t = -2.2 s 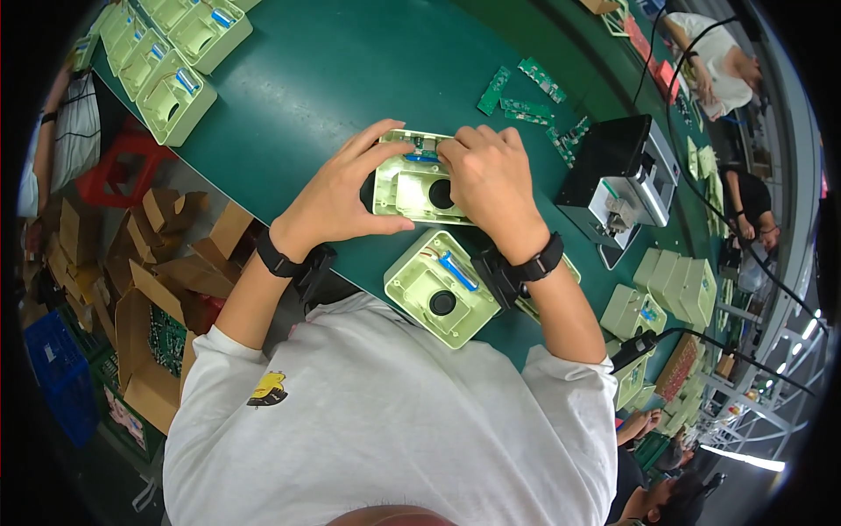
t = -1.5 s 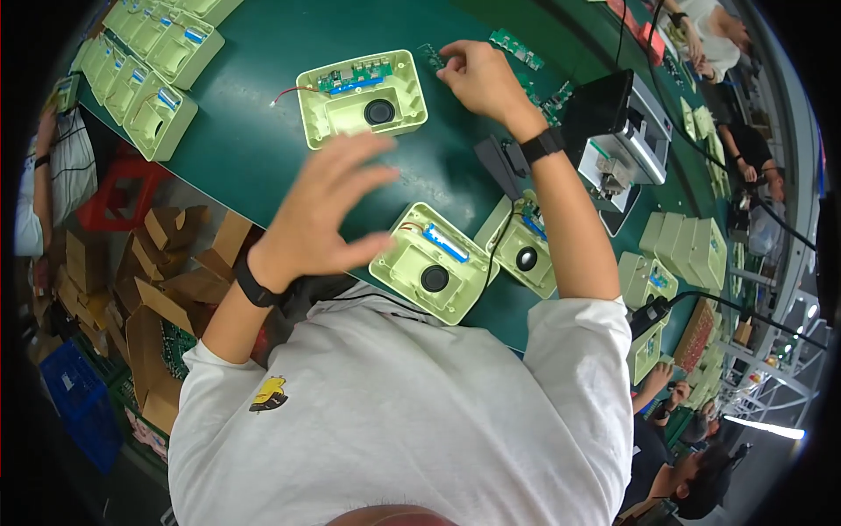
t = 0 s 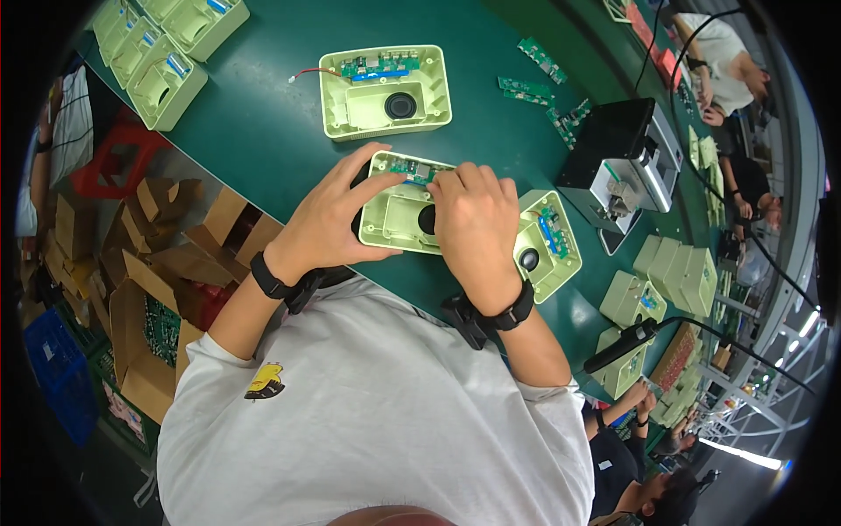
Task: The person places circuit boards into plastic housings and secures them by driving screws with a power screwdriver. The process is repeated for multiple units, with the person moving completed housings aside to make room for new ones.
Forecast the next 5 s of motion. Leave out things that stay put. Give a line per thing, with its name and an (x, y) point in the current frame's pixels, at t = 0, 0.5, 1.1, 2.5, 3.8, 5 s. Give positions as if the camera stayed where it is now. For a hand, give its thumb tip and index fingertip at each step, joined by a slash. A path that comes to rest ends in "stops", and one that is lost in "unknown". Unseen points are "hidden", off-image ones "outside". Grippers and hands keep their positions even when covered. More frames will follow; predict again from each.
light green plastic housing: (411, 204) (457, 148) stops
light green plastic housing: (206, 22) (206, 22) (273, 173) (351, 217) (438, 258) (428, 269)
light green plastic housing: (167, 85) (167, 85) (167, 85) (167, 85) (167, 85) (297, 185)
green circuit board: (417, 172) (464, 123) (455, 117) stops
green circuit board: (524, 95) (515, 84) (417, 223) (471, 256) (451, 229) (405, 225)
green circuit board: (527, 85) (527, 85) (527, 85) (527, 85) (527, 85) (355, 137)
left hand: (392, 247)/(402, 179) (414, 183)/(424, 117) (262, 219)/(272, 195) (326, 248)/(324, 168) (401, 286)/(426, 224) (279, 233)/(268, 230)
right hand: (436, 189)/(442, 191) (533, 92)/(530, 68) (446, 225)/(441, 214) (432, 296)/(444, 283) (481, 216)/(489, 199) (399, 157)/(392, 148)

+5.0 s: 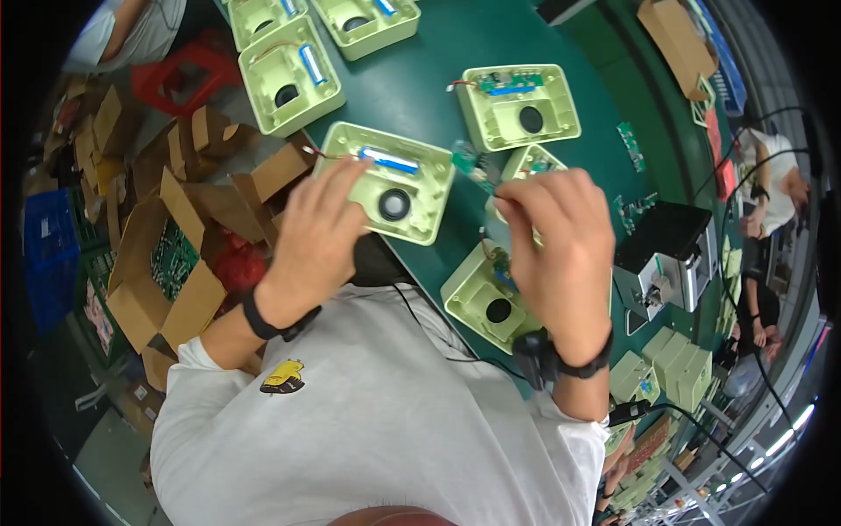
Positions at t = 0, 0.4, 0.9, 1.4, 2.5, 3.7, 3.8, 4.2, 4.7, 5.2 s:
black power screwdriver: (628, 412) (628, 412) (628, 412) (614, 413) (689, 373) (692, 362) (691, 360) (694, 386) (706, 385) (695, 363)
light green plastic housing: (583, 302) (583, 302) (583, 302) (578, 317) (593, 320) (605, 329) (605, 328) (610, 331) stops
light green plastic housing: (384, 181) (391, 203) (392, 190) (425, 201) stops
green circuit board: (474, 166) (392, 171) (401, 163) (422, 168) stops
left hand: (357, 222)/(351, 217) (374, 236)/(363, 170) (375, 236)/(381, 161) (549, 304)/(610, 289) (557, 325)/(597, 293) (556, 325)/(611, 279) (557, 326)/(611, 280) (563, 325)/(617, 284) (554, 316)/(616, 284) (553, 318)/(615, 282)
right hand: (515, 202)/(516, 193) (427, 190)/(415, 178) (493, 204)/(513, 193) (597, 401)/(604, 415) (668, 361)/(662, 337) (666, 347)/(661, 320) (664, 346)/(659, 319) (688, 422)/(689, 363) (710, 406)/(712, 357) (675, 356)/(673, 327)

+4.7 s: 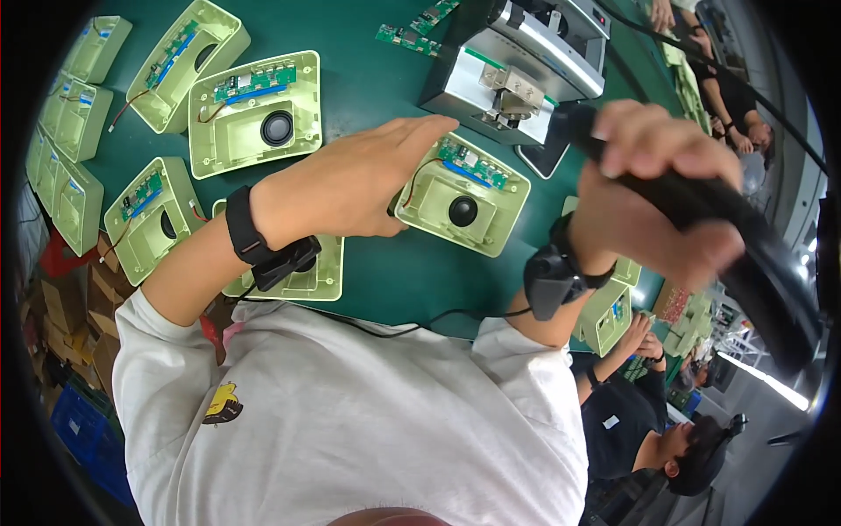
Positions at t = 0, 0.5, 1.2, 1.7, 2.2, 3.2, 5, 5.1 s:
black power screwdriver: (690, 217) (611, 175) (659, 246) (661, 282) (597, 240) (588, 203) (534, 176) (540, 183)
light green plastic housing: (463, 193) (455, 194) (487, 220) (489, 245) stops
light green plastic housing: (286, 260) (286, 260) (286, 260) (390, 218) (420, 214) (433, 196) (417, 201) (420, 202)
green circuit board: hidden hidden (269, 212) (407, 187) (438, 181) (433, 157) stops
left hand: (395, 215)/(450, 124) (397, 217)/(445, 122) (404, 265)/(453, 158) (358, 262)/(393, 185) (394, 249)/(428, 185) (415, 238)/(406, 119) stops
right hand: (725, 255)/(678, 148) (563, 181)/(547, 129) (661, 227)/(619, 164) (644, 282)/(614, 198) (538, 247)/(525, 188) (551, 205)/(515, 143) (476, 172)/(468, 129) (483, 171)/(470, 130)

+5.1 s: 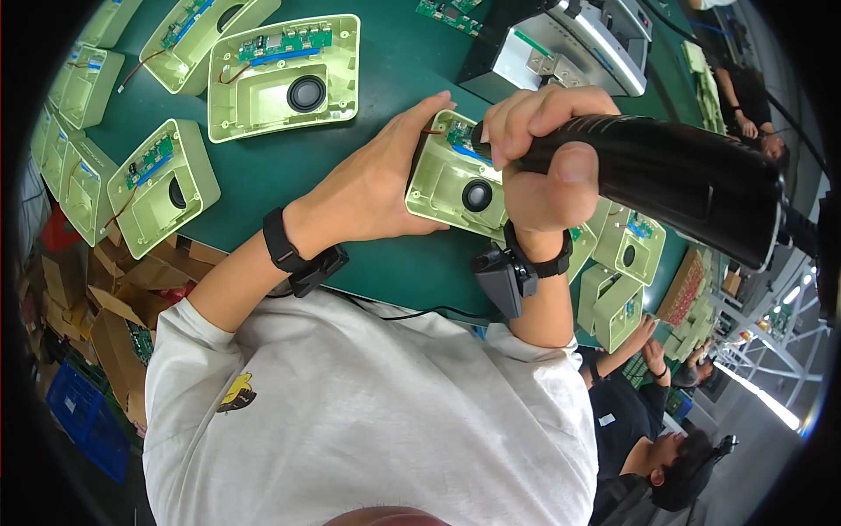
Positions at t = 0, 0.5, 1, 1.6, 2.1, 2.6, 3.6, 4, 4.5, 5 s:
black power screwdriver: (637, 174) (725, 381) (719, 117) (632, 225) (679, 263) (736, 182) (654, 174) (727, 153) (633, 124) (634, 113)
light green plastic housing: (284, 78) (284, 78) (296, 75) (427, 185) (431, 187) (451, 161) stops
light green plastic housing: (467, 180) (589, 280) stops
green circuit board: (285, 41) (285, 41) (304, 42) (448, 155) (449, 154) (460, 127) (460, 126) (467, 128) (460, 126) (453, 123)
green circuit board: (467, 137) (593, 231) hidden hidden hidden hidden hidden hidden hidden hidden
left hand: (445, 220)/(447, 95) (548, 278)/(582, 201) (289, 120)/(296, 11) (394, 215)/(426, 146) (395, 211)/(433, 141) (410, 201)/(440, 81) (414, 201)/(430, 71) (420, 202)/(428, 72) unknown
right hand: (555, 154)/(530, 111) (737, 454)/(750, 375) (692, 64)/(657, 66) (575, 204)/(558, 162) (693, 287)/(647, 191) (751, 158)/(702, 113) (619, 145)/(587, 132) (722, 115)/(683, 92) (556, 68)/(533, 69) (529, 63)/(520, 65)

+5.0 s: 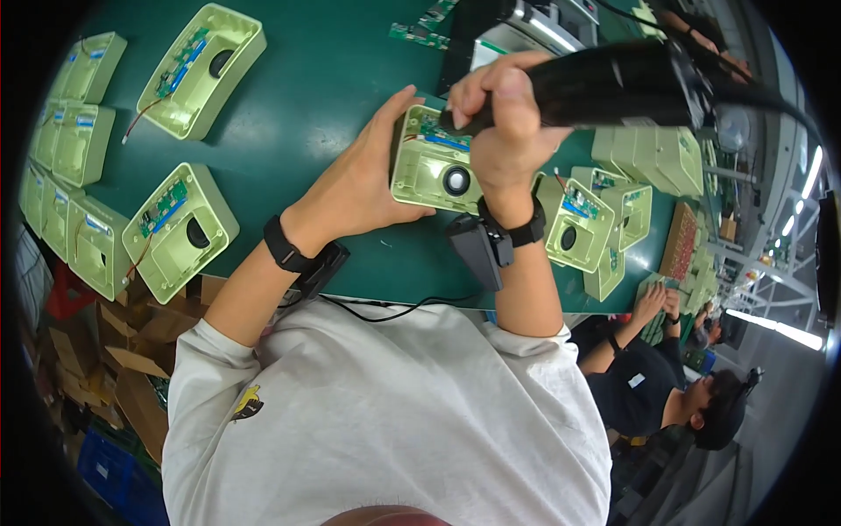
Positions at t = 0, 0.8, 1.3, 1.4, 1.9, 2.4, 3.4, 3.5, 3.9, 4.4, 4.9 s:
black power screwdriver: (585, 89) (641, 327) (624, 289) (625, 296) (705, 215) (669, 135) (663, 108) (669, 114) (643, 85) (715, 102) (666, 96)
light green plastic housing: (447, 160) (586, 235) (627, 235) (629, 238) (631, 247) stops
light green plastic housing: (180, 231) (180, 231) (180, 231) (180, 231) (207, 211) (459, 164) (459, 149) (461, 150) (461, 147) (466, 146) (473, 151)
green circuit board: (438, 130) (586, 202) (632, 213) (634, 219) hidden hidden hidden hidden hidden hidden hidden
green circuit board: (163, 206) (163, 206) (163, 206) (163, 206) (185, 192) (465, 135) (458, 118) (459, 120) (458, 118) (463, 117) (471, 121)
left hand: (424, 207)/(412, 89) (540, 266)/(560, 192) (596, 261)/(615, 199) (595, 268)/(623, 209) (212, 264)/(175, 179) (423, 203)/(444, 130) (423, 188)/(441, 121) (423, 191)/(444, 123) (422, 190)/(442, 122) (426, 188)/(446, 121) (430, 194)/(456, 124)
right hand: (495, 69)/(487, 71) (649, 319)/(627, 316) (629, 277)/(612, 279) (633, 277)/(618, 276) (715, 230)/(679, 167) (645, 119)/(608, 102) (647, 86)/(607, 70) (643, 80)/(603, 68) (615, 63)/(577, 66) (728, 113)/(693, 58) (635, 69)/(618, 60)

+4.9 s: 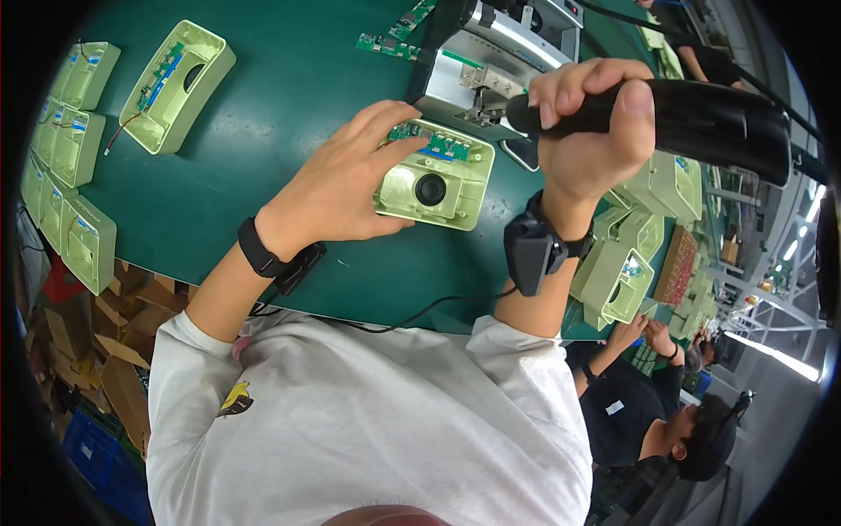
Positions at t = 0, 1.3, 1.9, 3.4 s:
black power screwdriver: (657, 118) (646, 148) (580, 162) (582, 181)
light green plastic housing: (177, 87) (177, 87) (177, 87) (392, 194)
light green plastic housing: (432, 175) (444, 186) (430, 187) (443, 270)
green circuit board: (159, 76) (159, 76) (159, 76) (405, 161)
green circuit board: (432, 142) (450, 158) (426, 150) (448, 246)
left hand: (397, 214)/(426, 142) (414, 236)/(417, 117) (422, 240)/(418, 117) (379, 241)/(405, 168)
right hand: (618, 83)/(601, 74) (629, 123)/(580, 101) (505, 155)/(489, 131) (506, 185)/(492, 151)

